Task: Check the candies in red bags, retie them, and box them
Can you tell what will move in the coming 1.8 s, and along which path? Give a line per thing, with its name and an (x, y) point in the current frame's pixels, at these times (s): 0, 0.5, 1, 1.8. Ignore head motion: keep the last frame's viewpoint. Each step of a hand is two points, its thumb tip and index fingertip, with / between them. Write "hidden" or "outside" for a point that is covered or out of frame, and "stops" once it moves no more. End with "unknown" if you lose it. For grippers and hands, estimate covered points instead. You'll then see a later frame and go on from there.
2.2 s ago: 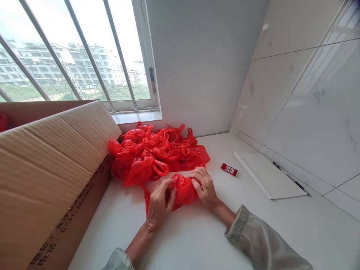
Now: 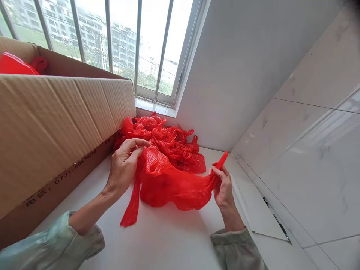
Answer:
red plastic bag of candies: (173, 186) (182, 197) (176, 192) (184, 183)
left hand: (144, 149)/(149, 147) (171, 188)/(187, 189) unknown
right hand: (212, 170)/(212, 168) (189, 181)/(187, 191) (183, 201)/(186, 190) (186, 205)/(198, 209)

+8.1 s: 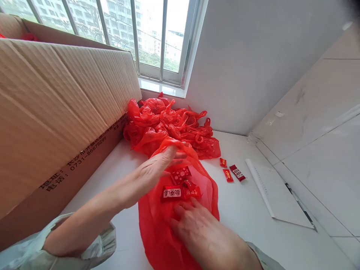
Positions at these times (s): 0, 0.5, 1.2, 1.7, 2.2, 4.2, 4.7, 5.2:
red plastic bag of candies: (174, 206) (177, 215) (181, 211) (181, 215) (181, 215) (187, 208) (186, 206) (186, 203)
red candy packet with white label: (172, 193) (172, 193) (172, 193) (172, 193) (172, 193) (173, 199) (174, 202) (175, 204)
left hand: (174, 149)/(188, 154) (175, 155)/(188, 159) (179, 179)/(178, 179) (187, 182)/(182, 175) (187, 173)/(182, 172) (177, 240)/(189, 239) unknown

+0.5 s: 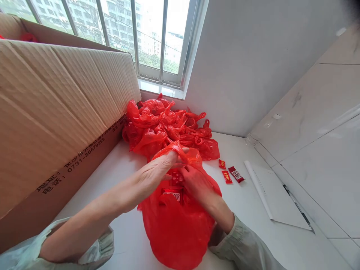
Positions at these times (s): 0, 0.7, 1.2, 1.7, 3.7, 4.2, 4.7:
red plastic bag of candies: (177, 218) (181, 214) (180, 217) (180, 217) (186, 210) (186, 208) (186, 205)
red candy packet with white label: (172, 195) (172, 195) (172, 195) (172, 195) (172, 201) (173, 203) (175, 206)
left hand: (175, 157)/(187, 161) (179, 181)/(177, 181) (187, 183)/(182, 177) (187, 175)/(182, 174) (176, 243)/(188, 242) unknown

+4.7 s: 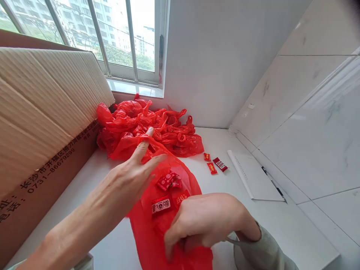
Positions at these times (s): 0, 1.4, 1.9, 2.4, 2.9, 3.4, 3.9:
red plastic bag of candies: (166, 206) (169, 229) (174, 227) (170, 223) (169, 223) (168, 221) (175, 179)
dark red candy packet with white label: (220, 164) (164, 190) (166, 193) (168, 196) (170, 194) (165, 210) hidden
red candy packet with white floral pattern: (168, 181) (168, 181) (168, 181) (168, 181) (168, 181) (154, 192) hidden
left hand: (147, 168)/(166, 160) (124, 188)/(156, 182) unknown
right hand: (187, 241)/outside (167, 193)/(164, 194) (170, 198)/(169, 209) (167, 189)/(165, 197) (172, 185)/(163, 192) (182, 215)/(183, 225) (239, 131)/(238, 128)

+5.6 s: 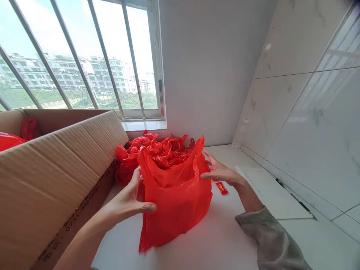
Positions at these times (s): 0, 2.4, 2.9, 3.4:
red plastic bag of candies: (174, 202) (169, 240) (173, 239) (173, 227)
left hand: (158, 198)/(152, 162) (181, 208)/(180, 201) (170, 197)/(175, 199) (166, 190)/(181, 188)
right hand: (199, 176)/(201, 151) (188, 218)/(170, 231) (173, 196)/(164, 198) (193, 186)/(190, 191)

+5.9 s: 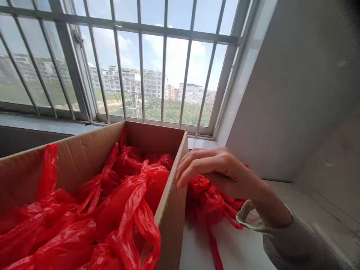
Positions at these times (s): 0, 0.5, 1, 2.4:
knotted red plastic bag: (264, 202) (264, 202) (256, 201) (277, 236)
right hand: (197, 171)/(177, 194) outside (269, 200)/(262, 190) (285, 220)/(283, 218)

